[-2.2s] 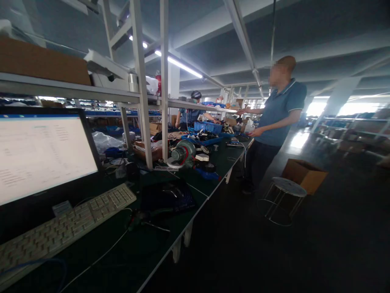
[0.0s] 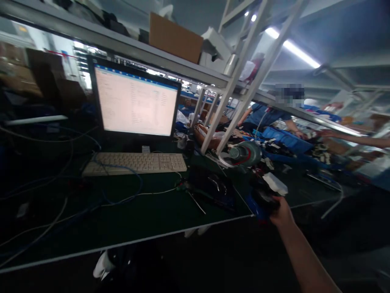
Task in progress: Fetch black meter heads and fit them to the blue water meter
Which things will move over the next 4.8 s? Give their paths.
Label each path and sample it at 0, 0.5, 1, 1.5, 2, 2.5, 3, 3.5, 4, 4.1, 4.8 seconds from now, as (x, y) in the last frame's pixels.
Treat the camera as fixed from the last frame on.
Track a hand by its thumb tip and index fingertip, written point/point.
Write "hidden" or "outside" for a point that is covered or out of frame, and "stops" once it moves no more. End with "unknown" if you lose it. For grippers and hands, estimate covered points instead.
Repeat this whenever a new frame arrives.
blue water meter: hidden (180, 211) (131, 219) (130, 215) stops
white wired meter module: hidden (191, 177) (139, 181) (135, 181) (124, 182) stops
blue cable with probe: (116, 199) (116, 199) (116, 199) (91, 204) (63, 196) (69, 175) (128, 162) (128, 163) (122, 163) (123, 163) (129, 165)

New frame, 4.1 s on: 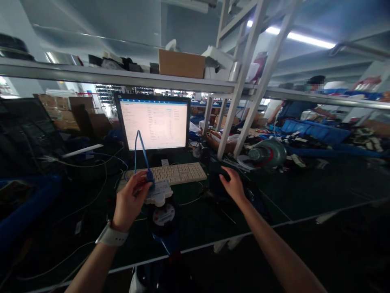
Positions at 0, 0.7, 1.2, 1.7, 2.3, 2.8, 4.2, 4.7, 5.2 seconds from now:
blue water meter: (165, 224) (165, 224) (165, 224) (165, 224) (165, 224) (165, 224) (130, 208) (130, 216) (136, 213)
blue cable with probe: (150, 177) (152, 178) (151, 179) (151, 178) (150, 178) (85, 196) (116, 175) stops
thin screwdriver: (225, 213) hidden hidden hidden hidden hidden (217, 200) (204, 216) (192, 219)
left hand: (150, 185)/(147, 174) (151, 184)/(151, 174) (149, 185)/(150, 174) (150, 185)/(151, 174) (151, 186)/(152, 175) (94, 189)/(86, 185) (136, 224)/(118, 196) (137, 228)/(119, 197) (140, 227)/(122, 198)
right hand: (220, 175)/(220, 168) (235, 189)/(232, 182) (235, 190)/(232, 182) (234, 190)/(232, 182) (234, 189)/(234, 179) (183, 207)/(183, 198) (224, 204)/(224, 205) (209, 220)/(210, 220) (200, 229)/(202, 229)

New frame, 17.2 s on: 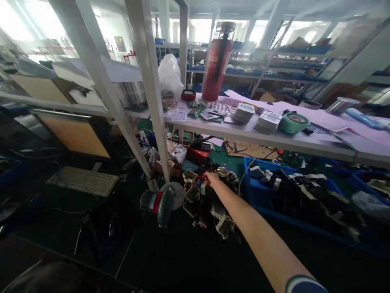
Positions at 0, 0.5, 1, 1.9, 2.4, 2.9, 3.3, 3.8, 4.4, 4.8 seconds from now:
small circuit board with wires and blue battery: (203, 180) (219, 180) (237, 266) (162, 264) (155, 275) (130, 281) (145, 278) outside outside outside
white-rimmed dark meter head: hidden hidden hidden outside outside (189, 291) outside outside outside outside
right hand: (204, 169)/(204, 173) (214, 167)/(215, 166) (234, 245)/(228, 240) (189, 270)/(187, 272) (174, 256)/(169, 248) outside/(189, 268) outside/(187, 280) outside outside outside/(144, 263)

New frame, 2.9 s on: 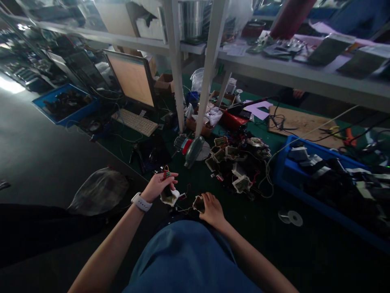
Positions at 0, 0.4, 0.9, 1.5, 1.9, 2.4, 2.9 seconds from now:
small circuit board with wires and blue battery: (166, 174) (175, 177) (155, 189) (130, 176) (112, 159) (190, 177) hidden
white-rimmed dark meter head: (170, 196) (176, 198) (160, 206) (141, 195) (120, 190) (190, 203) (208, 209)
white-rimmed dark meter head: (199, 204) (203, 208) (186, 217) (166, 189) (192, 166) (198, 159) (203, 176)
left hand: (176, 176)/(178, 175) (182, 180)/(185, 179) (164, 193)/(166, 195) (134, 181)/(140, 176) (128, 163)/(136, 157) (197, 188)/(200, 190) (210, 185)/(212, 185)
right hand: (203, 212)/(201, 195) (207, 216)/(200, 197) (192, 227)/(183, 204) (175, 198)/(161, 166) (196, 176)/(188, 144) (199, 173)/(196, 143) (249, 171)/(253, 172)

